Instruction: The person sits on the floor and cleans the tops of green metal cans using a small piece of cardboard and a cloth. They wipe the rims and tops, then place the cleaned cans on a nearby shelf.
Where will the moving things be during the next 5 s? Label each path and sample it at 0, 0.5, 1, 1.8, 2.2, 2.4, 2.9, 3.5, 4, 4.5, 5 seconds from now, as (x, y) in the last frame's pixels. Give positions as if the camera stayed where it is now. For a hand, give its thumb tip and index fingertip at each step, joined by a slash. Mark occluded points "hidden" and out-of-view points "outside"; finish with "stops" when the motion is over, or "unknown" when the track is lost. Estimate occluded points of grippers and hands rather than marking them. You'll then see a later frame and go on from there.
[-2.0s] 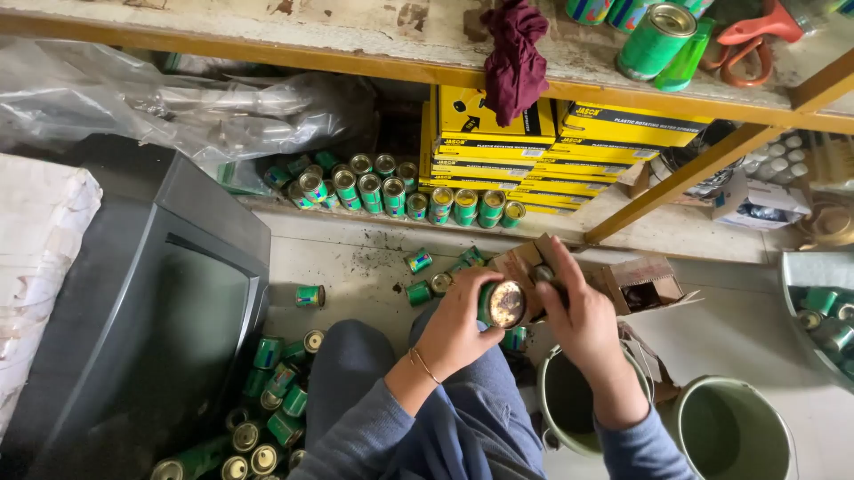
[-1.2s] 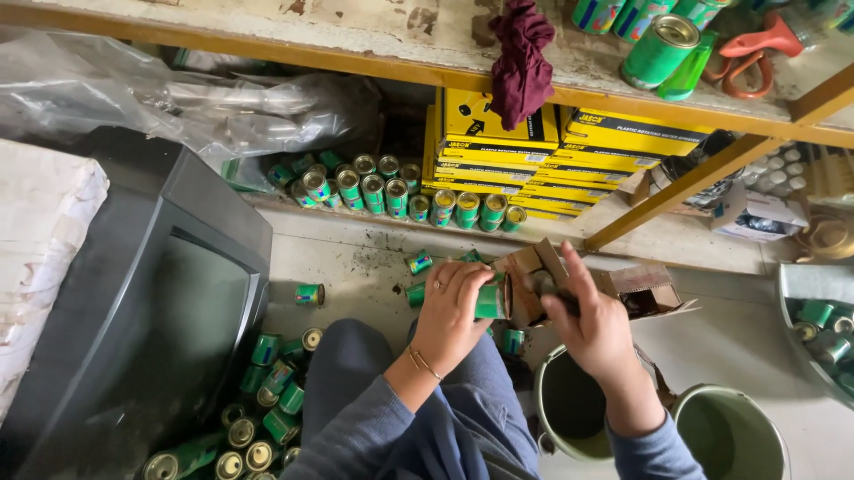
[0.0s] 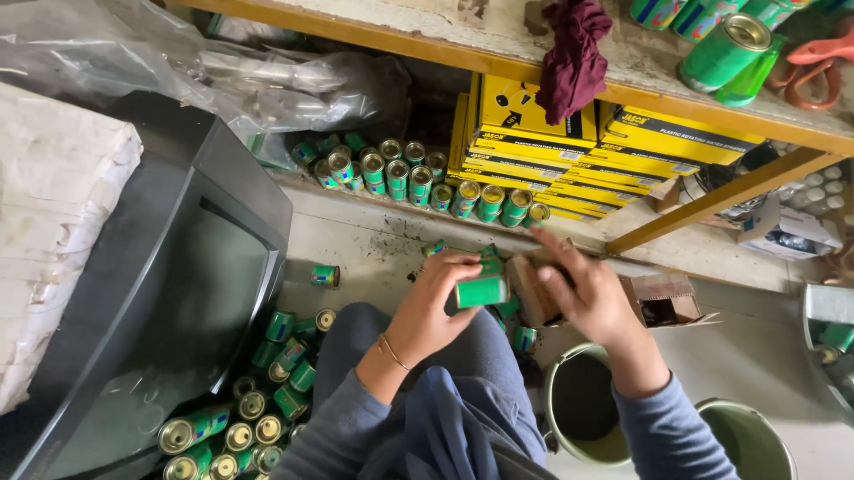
green metal can with rusty ends: (480, 291) (491, 308) (470, 277) (469, 290) (463, 288) (460, 288) (464, 289) (473, 295) stops
dark-handled scraping knife: (542, 263) (547, 245) (510, 283) (496, 293) (523, 276) (494, 295) (517, 283) (505, 294) (514, 295) (514, 302) (507, 292)
left hand: (478, 304)/(481, 270) (494, 320)/(495, 287) (488, 301)/(451, 250) (496, 308)/(460, 262) (488, 305)/(452, 266) (485, 305)/(447, 263) (479, 294)/(455, 271) (464, 286)/(475, 281) (457, 289)/(460, 276) (463, 287)/(466, 277) (456, 285)/(482, 297)
right hand: (541, 276)/(531, 232) (543, 250)/(545, 211) (512, 300)/(507, 264) (500, 305)/(494, 269) (534, 274)/(509, 256) (490, 310)/(488, 269) (529, 289)/(516, 261) (515, 293)/(498, 270) (505, 316)/(522, 255) (505, 318)/(522, 257) (510, 296)/(498, 267)

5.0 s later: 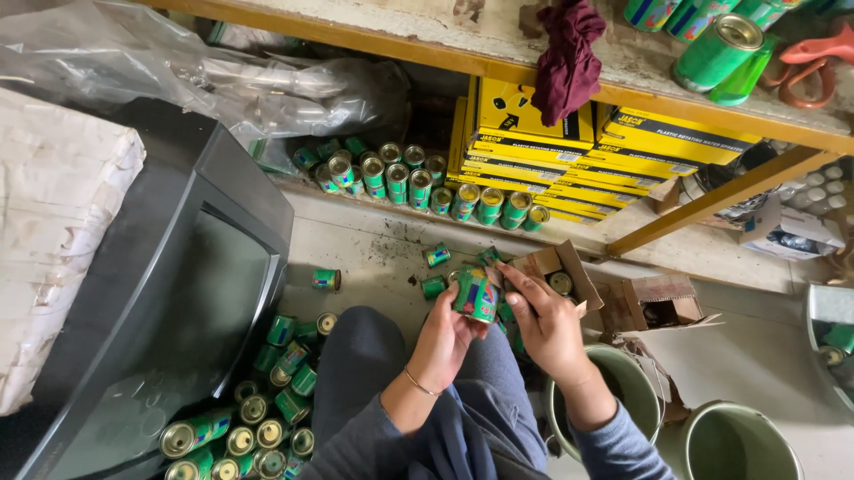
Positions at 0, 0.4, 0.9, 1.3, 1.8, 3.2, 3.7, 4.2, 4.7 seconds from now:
green metal can with rusty ends: (476, 295) (477, 298) (475, 302) (469, 289) (478, 305) (467, 313) stops
dark-handled scraping knife: (506, 289) (505, 294) (506, 297) (518, 290) (538, 286) (491, 299) (510, 289) (491, 299) (494, 297)
left hand: (456, 284)/(482, 296) (468, 286)/(488, 298) (465, 292)/(482, 288) (497, 315)/(460, 263) (485, 325)/(488, 278) (466, 300)/(471, 279) (466, 298)/(476, 282) (457, 288)/(475, 280) (458, 282)/(479, 273)
right hand: (509, 293)/(497, 264) (507, 305)/(500, 269) (505, 311)/(504, 268) (516, 302)/(518, 266) (541, 299)/(551, 248) (494, 310)/(480, 281) (515, 291)/(503, 289) (494, 305)/(478, 277) (498, 314)/(490, 276)

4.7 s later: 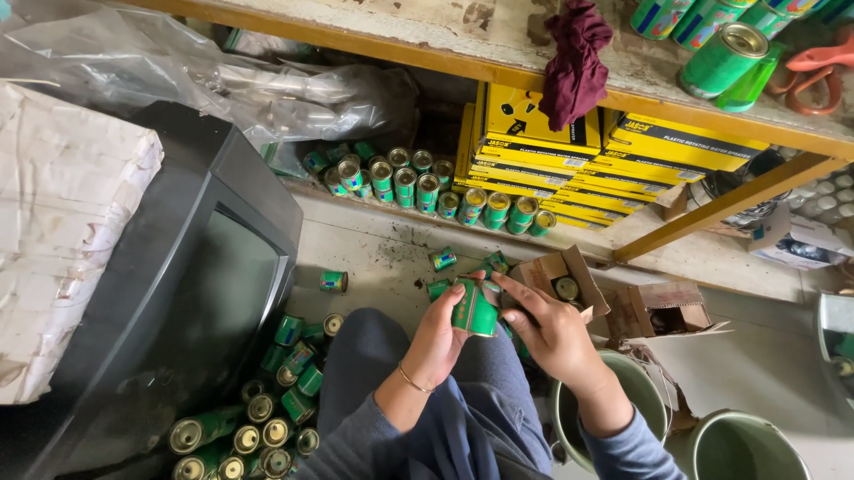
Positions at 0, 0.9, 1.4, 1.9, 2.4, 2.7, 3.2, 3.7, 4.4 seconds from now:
dark-handled scraping knife: (502, 297) (509, 305) (507, 304) (507, 300) (528, 297) (514, 317) (521, 317) (516, 329) (506, 320)
left hand: (466, 282)/(486, 273) (491, 317)/(474, 263) (495, 323)/(475, 266) (496, 317)/(468, 257) (497, 313)/(465, 256) (494, 313)/(462, 252) (479, 318)/(461, 255) (491, 326)/(468, 265) (480, 319)/(469, 269)
right hand: (505, 314)/(498, 277) (512, 323)/(502, 279) (512, 316)/(499, 282) (510, 315)/(501, 275) (545, 289)/(518, 262) (524, 297)/(502, 264) (534, 291)/(503, 269) (526, 301)/(494, 270) (516, 310)/(496, 272)

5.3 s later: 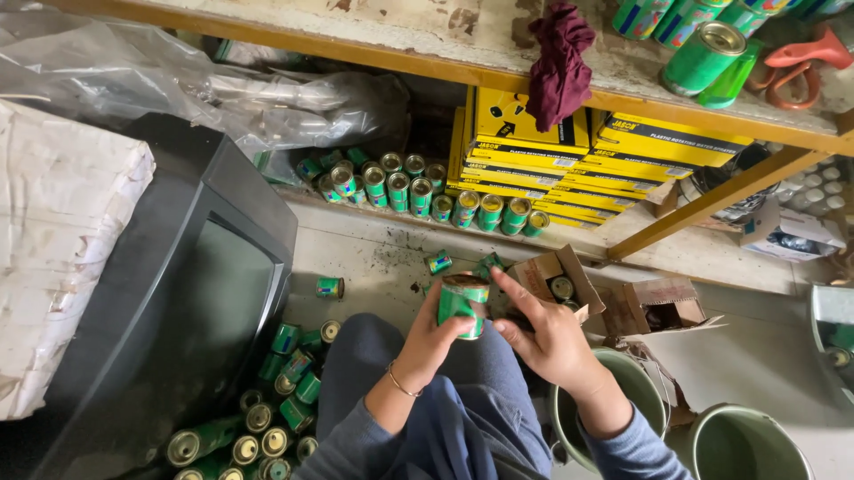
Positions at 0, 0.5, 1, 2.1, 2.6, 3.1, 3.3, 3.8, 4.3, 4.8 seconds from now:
dark-handled scraping knife: (504, 313) (502, 294) (510, 294) (526, 268) (505, 298) (500, 304) (499, 299) (486, 315) (492, 318) (492, 299)
left hand: (479, 318)/(472, 274) (484, 315)/(472, 277) (483, 316)/(468, 279) (466, 313)/(430, 269) (459, 317)/(444, 272) (459, 309)/(445, 277) (463, 319)/(445, 277) (480, 323)/(459, 273) (477, 335)/(473, 286) (485, 325)/(471, 283)
right hand: (498, 328)/(500, 273) (510, 307)/(496, 264) (524, 288)/(502, 270) (530, 276)/(532, 240) (505, 313)/(503, 264) (494, 306)/(511, 254) (492, 301)/(504, 251) (485, 328)/(487, 275) (492, 338)/(483, 286) (499, 300)/(484, 286)

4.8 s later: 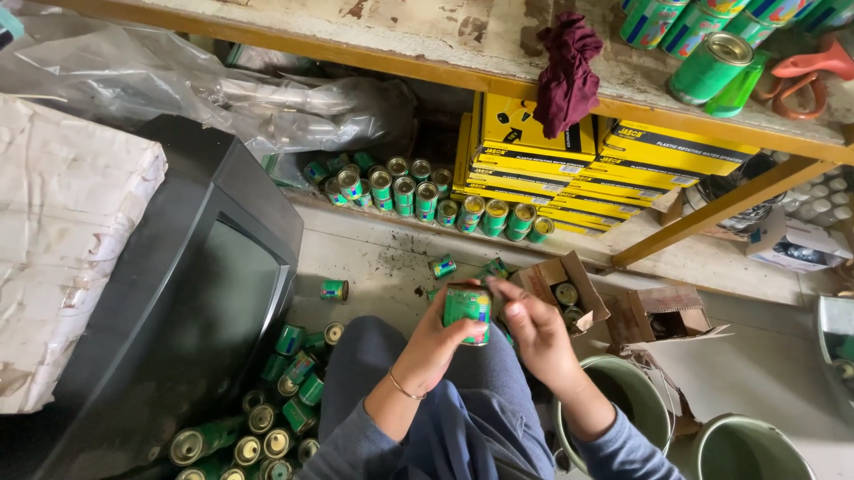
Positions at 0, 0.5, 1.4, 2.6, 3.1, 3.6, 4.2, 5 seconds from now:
dark-handled scraping knife: (499, 301) (496, 303) (496, 307) (501, 306) (505, 309) (497, 325) (506, 338) (496, 320)
left hand: (493, 327)/(479, 286) (485, 322)/(474, 278) (460, 321)/(476, 303) (463, 308)/(478, 298) (466, 313)/(481, 285) (472, 332)/(462, 278) (476, 346)/(456, 287) (466, 327)/(467, 287)
right hand: (506, 303)/(492, 289) (498, 312)/(484, 281) (505, 318)/(489, 288) (501, 321)/(489, 282) (507, 322)/(503, 272) (504, 313)/(480, 283) (511, 317)/(480, 292) (502, 326)/(500, 275)

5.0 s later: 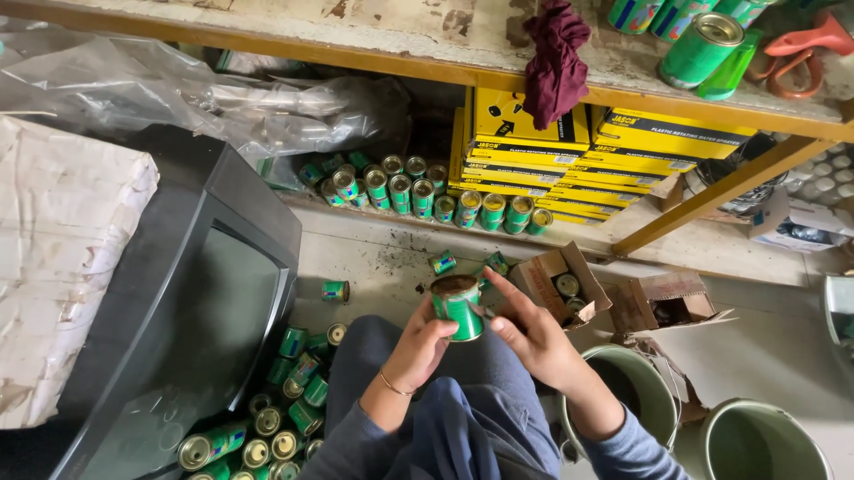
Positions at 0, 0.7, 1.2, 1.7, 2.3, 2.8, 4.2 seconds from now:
dark-handled scraping knife: (490, 315) (518, 295) (519, 295) (493, 312) (494, 327) (498, 323) (487, 318)
left hand: (461, 323)/(461, 282) (454, 312)/(474, 307) (451, 309)/(469, 298) (445, 308)/(462, 272) (465, 337)/(459, 273) (462, 328)/(455, 276) (468, 328)/(462, 287)
right hand: (495, 321)/(492, 269) (528, 292)/(505, 266) (533, 282)/(497, 267) (509, 298)/(482, 270) (503, 305)/(468, 285) (503, 304)/(476, 277) (485, 336)/(475, 285)

